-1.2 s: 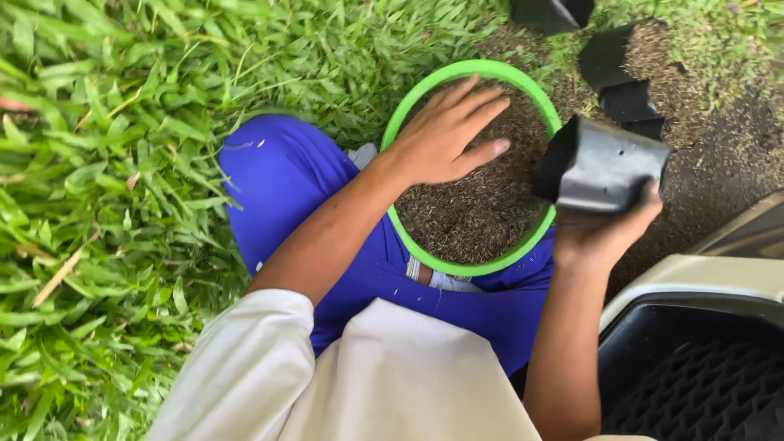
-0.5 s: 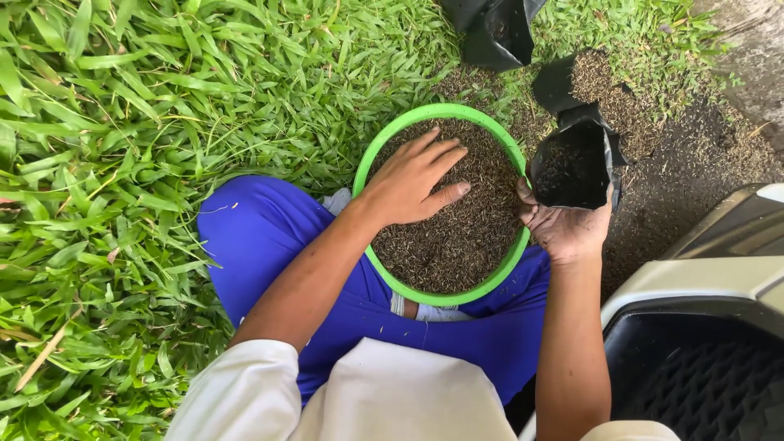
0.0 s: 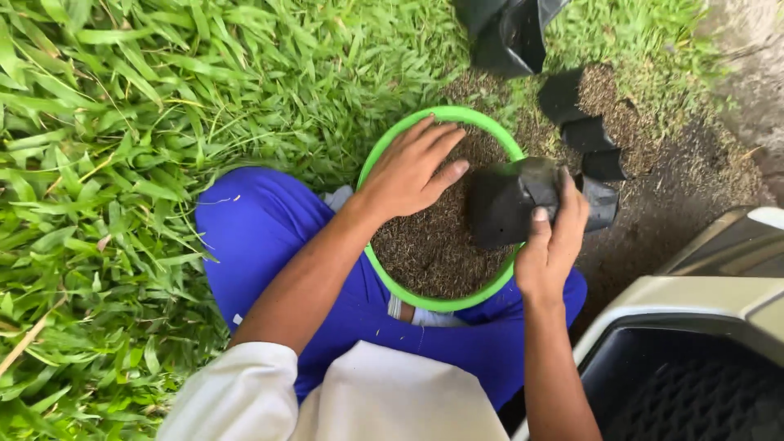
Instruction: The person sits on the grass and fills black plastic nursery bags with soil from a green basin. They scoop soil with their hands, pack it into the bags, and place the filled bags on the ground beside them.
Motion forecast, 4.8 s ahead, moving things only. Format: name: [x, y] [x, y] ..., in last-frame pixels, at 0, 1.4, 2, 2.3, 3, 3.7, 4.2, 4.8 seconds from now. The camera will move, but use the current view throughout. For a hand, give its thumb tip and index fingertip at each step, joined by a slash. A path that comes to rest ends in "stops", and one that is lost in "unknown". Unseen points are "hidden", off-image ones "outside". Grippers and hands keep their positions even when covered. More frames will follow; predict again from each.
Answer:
black plastic nursery bag: [514, 202] [516, 104] stops
left hand: [464, 165]/[461, 127] [459, 177]/[451, 133] [458, 191]/[456, 126] [400, 120]/[395, 68] [388, 108]/[390, 58] [376, 101]/[388, 56] [392, 99]/[401, 56] [456, 210]/[439, 144]
right hand: [563, 211]/[585, 171] [441, 235]/[469, 194] [456, 218]/[479, 178] [404, 227]/[417, 179] [384, 232]/[400, 182] [455, 185]/[484, 152] [426, 212]/[462, 172] [458, 195]/[477, 160]

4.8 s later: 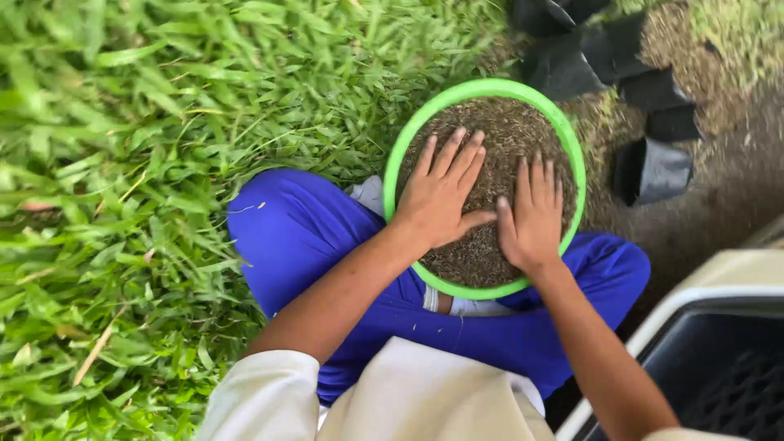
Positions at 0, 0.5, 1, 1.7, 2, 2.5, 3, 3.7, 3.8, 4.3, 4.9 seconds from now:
left hand: [500, 209]/[479, 137] [513, 211]/[485, 136] [534, 184]/[507, 114] [519, 215]/[482, 156] [516, 208]/[483, 151] [520, 242]/[502, 186] [526, 206]/[505, 148] [653, 143]/[627, 87] [687, 96]/[639, 43] outside outside/[781, 3]
right hand: [501, 191]/[521, 151] [494, 191]/[519, 144] [488, 172]/[511, 122] [499, 203]/[532, 170] [497, 200]/[531, 166] [499, 218]/[538, 185] [502, 196]/[530, 157] [737, 149]/[647, 115] outside/[689, 88] outside/[695, 28] [765, 193]/[742, 135]

